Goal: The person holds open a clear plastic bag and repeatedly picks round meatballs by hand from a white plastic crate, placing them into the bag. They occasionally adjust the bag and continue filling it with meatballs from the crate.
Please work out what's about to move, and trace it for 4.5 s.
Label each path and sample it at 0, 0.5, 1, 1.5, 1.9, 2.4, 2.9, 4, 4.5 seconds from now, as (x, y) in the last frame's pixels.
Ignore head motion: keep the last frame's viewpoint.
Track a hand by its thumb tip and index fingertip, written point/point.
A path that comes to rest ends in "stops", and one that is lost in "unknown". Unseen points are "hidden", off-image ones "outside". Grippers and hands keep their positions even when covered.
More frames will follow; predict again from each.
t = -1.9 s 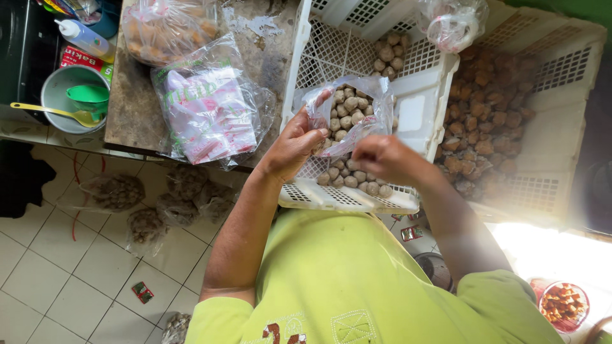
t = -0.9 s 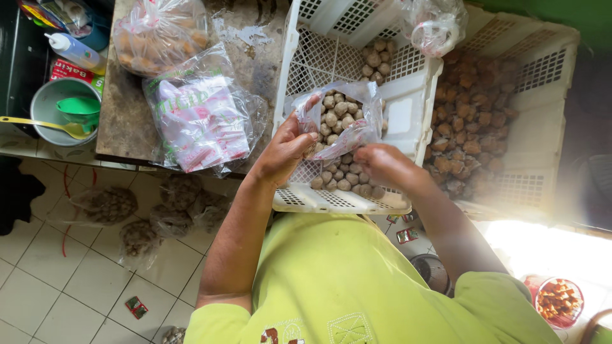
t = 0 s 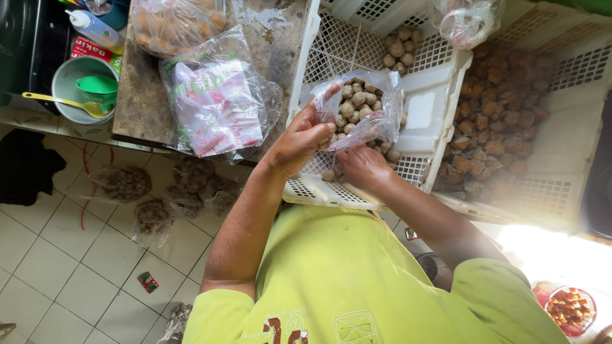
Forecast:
left hand: (329, 131)/(336, 88) (330, 127)/(336, 84) (330, 128)/(337, 84) (333, 125)/(337, 81) (330, 121)/(334, 76) (331, 121)/(335, 77) stops
right hand: (344, 175)/(343, 159) (349, 183)/(347, 177) (356, 172)/(345, 165) (368, 169)/(356, 153) (314, 170)/(300, 160) (310, 163)/(292, 160) (363, 166)/(348, 156) (339, 171)/(328, 161) (357, 190)/(356, 179)

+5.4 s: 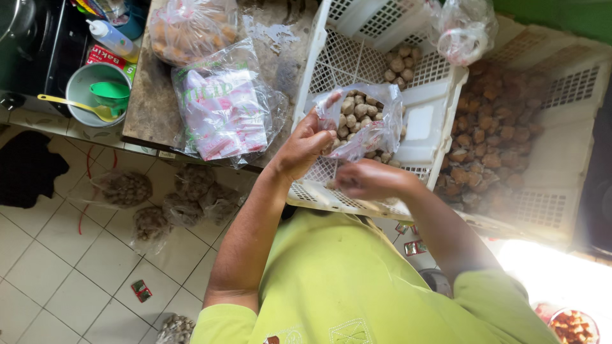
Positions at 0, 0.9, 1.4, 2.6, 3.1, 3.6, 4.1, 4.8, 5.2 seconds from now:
left hand: (332, 137)/(338, 96) (333, 139)/(340, 96) (334, 139)/(341, 97) (333, 141)/(342, 101) (333, 140)/(341, 99) (328, 140)/(336, 98) (320, 145)/(323, 102) (338, 140)/(345, 97) (346, 142)/(355, 99)
right hand: (342, 191)/(340, 188) (339, 185)/(338, 172) (367, 139)/(367, 119) (367, 138)/(371, 126) (349, 177)/(345, 170) (361, 152)/(357, 140) (377, 159)/(377, 148) (367, 193)/(361, 185) (388, 165)/(384, 159)

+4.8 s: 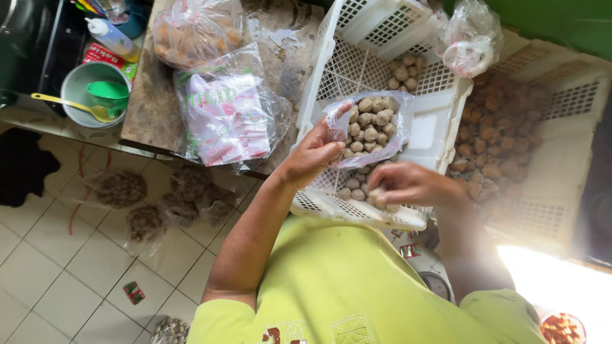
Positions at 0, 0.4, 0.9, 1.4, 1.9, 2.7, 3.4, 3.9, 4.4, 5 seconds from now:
left hand: (341, 148)/(349, 104) (350, 150)/(359, 106) (348, 152)/(358, 109) (335, 154)/(342, 112) (333, 153)/(338, 113) (345, 148)/(355, 104) (342, 152)/(352, 110) stops
right hand: (369, 201)/(363, 192) (390, 173)/(386, 166) (382, 192)/(378, 185) (364, 209)/(361, 196) (397, 175)/(392, 175) (382, 189)/(377, 173) (393, 189)/(393, 181) (387, 157)/(388, 156) (388, 168)/(384, 158) (376, 160)/(374, 135)

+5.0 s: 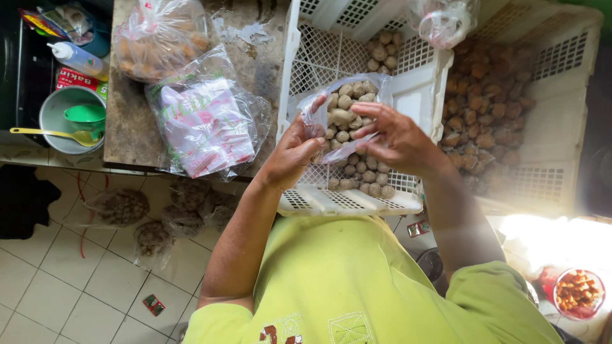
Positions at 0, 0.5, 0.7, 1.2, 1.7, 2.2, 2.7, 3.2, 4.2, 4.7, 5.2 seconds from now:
clear plastic bag of meatballs: (344, 115) (349, 116) (350, 115) (350, 116) (350, 116) (347, 115) (341, 112) (338, 115) (338, 160) stops
left hand: (322, 144)/(324, 97) (321, 145)/(323, 99) (323, 143)/(326, 96) (321, 146)/(324, 101) (323, 145)/(327, 98) (320, 141)/(320, 96) (314, 137)/(308, 93) (299, 132)/(287, 86) (310, 176)/(304, 136) (313, 176)/(307, 134) (309, 180)/(303, 138)
right hand: (359, 147)/(355, 121) (377, 163)/(367, 151) (382, 174)/(374, 166) (374, 161)/(363, 156) (369, 161)/(356, 155) (381, 138)/(377, 116) (369, 128)/(378, 91) (388, 117)/(378, 116) (351, 111)/(342, 103) (361, 120)/(355, 108) (367, 111)/(361, 107)

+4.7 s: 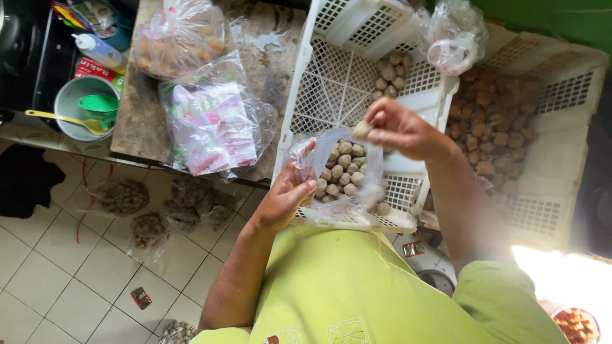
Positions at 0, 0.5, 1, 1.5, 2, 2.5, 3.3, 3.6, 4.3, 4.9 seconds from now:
left hand: (314, 186)/(313, 144) (310, 189)/(308, 148) (308, 188)/(307, 146) (309, 191)/(310, 150) (310, 191)/(310, 149) (315, 186)/(316, 143) (314, 186)/(314, 143) (313, 196)/(325, 198) (313, 190)/(315, 148) (311, 191)/(314, 150)
right hand: (367, 137)/(362, 124) (374, 128)/(368, 123) (352, 161)/(345, 144) (364, 214)/(372, 206) (377, 143)/(375, 134) (404, 92)/(400, 84) (338, 189)/(340, 170) (409, 100)/(411, 92) (400, 127)/(389, 116) (392, 127)/(390, 124)

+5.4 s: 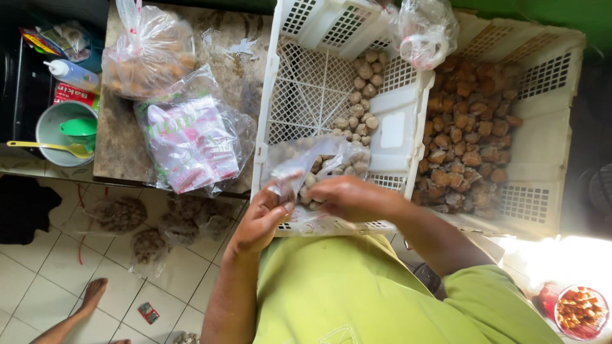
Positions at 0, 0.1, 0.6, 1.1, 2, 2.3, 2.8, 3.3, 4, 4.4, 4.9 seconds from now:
clear plastic bag of meatballs: (318, 175) (320, 184) (325, 179) (319, 178) (329, 182) (330, 181) (322, 180) (322, 182) (318, 180) (323, 178) (323, 182)
left hand: (291, 208)/(299, 177) (293, 217)/(310, 202) (292, 207)/(297, 168) (299, 208)/(301, 164) (293, 213)/(301, 178) (290, 217)/(297, 181) (297, 210)/(303, 167) (298, 206)/(297, 163) (288, 210)/(285, 169) (297, 208)/(293, 162) (294, 215)/(294, 172)
right hand: (321, 203)/(313, 195) (344, 170)/(345, 170) (345, 124)/(338, 120) (325, 197)/(315, 191) (371, 75)/(369, 66) (367, 104)/(360, 98) (359, 103)/(353, 96) (328, 154)/(319, 146) (339, 101)/(341, 95) (333, 119)/(333, 117) (354, 69)/(357, 62)

